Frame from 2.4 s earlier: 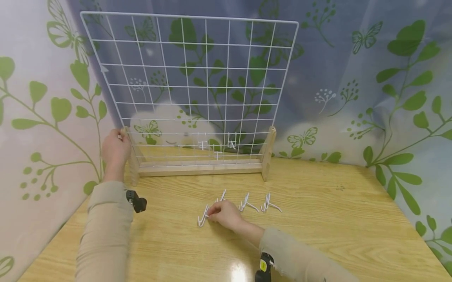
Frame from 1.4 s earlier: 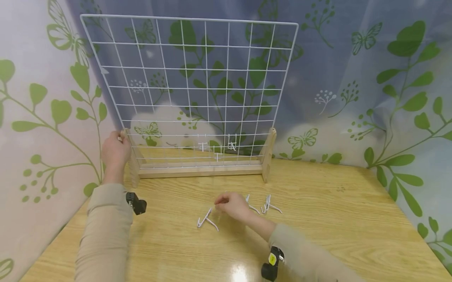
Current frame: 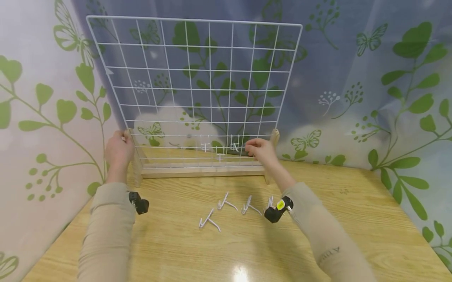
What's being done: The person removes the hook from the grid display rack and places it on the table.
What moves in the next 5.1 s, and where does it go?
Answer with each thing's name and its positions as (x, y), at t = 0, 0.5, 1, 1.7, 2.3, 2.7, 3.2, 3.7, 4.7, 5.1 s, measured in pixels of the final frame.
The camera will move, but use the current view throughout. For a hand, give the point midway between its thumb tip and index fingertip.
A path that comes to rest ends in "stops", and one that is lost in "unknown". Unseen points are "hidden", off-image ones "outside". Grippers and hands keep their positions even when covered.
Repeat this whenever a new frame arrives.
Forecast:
white metal hook: (235, 144) (235, 144) (235, 145) (234, 144) (237, 140) (242, 143) (244, 150) (245, 164) (234, 219) (233, 221)
right hand: (245, 145) (241, 145) (237, 143) (234, 144) (236, 140) (242, 144) (245, 154) (248, 168) (238, 217) (236, 219)

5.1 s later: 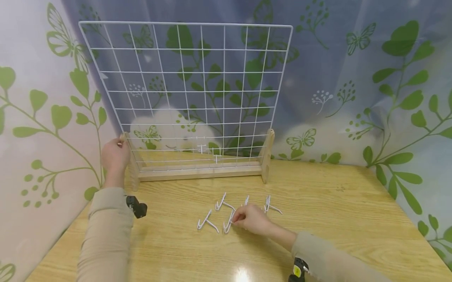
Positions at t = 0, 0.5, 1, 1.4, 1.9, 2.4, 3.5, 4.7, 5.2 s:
right hand: (233, 220) (232, 218) (233, 219) (236, 212) (240, 188) (237, 166) (220, 152) (215, 156) (214, 157)

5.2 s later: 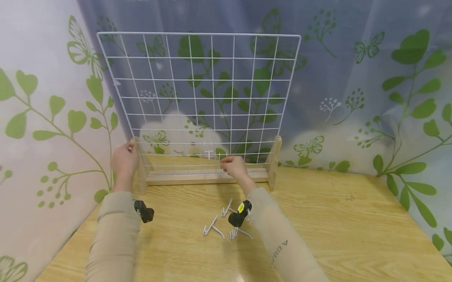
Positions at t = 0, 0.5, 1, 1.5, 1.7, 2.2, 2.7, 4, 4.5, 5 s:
white metal hook: (222, 161) (225, 158) (232, 158) (234, 161) (236, 164) (241, 176) (251, 186) (268, 222) (264, 229) (264, 228)
right hand: (221, 162) (226, 158) (233, 161) (236, 165) (239, 167) (245, 178) (255, 187) (272, 221) (269, 227) (267, 227)

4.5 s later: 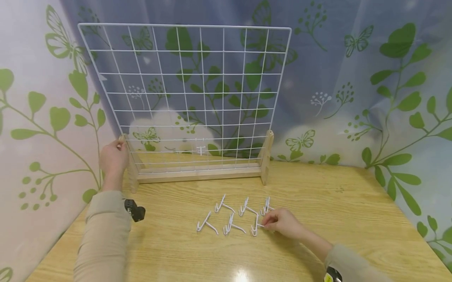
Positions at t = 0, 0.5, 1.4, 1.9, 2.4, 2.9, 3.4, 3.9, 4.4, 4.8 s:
right hand: (262, 222) (260, 222) (259, 194) (247, 166) (229, 148) (215, 142) (204, 144) (199, 149) (203, 148) (209, 147)

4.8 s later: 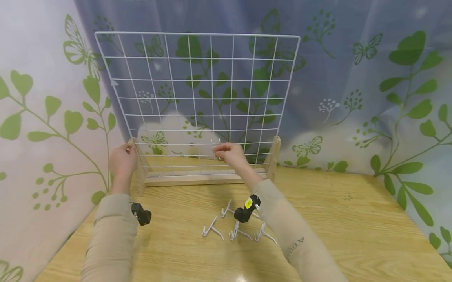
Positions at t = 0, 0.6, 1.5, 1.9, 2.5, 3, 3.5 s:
white metal hook: (215, 147) (229, 151) (259, 166) (275, 176) (285, 201) (286, 226) (286, 232)
right hand: (216, 151) (231, 154) (263, 169) (278, 178) (287, 200) (289, 223) (289, 229)

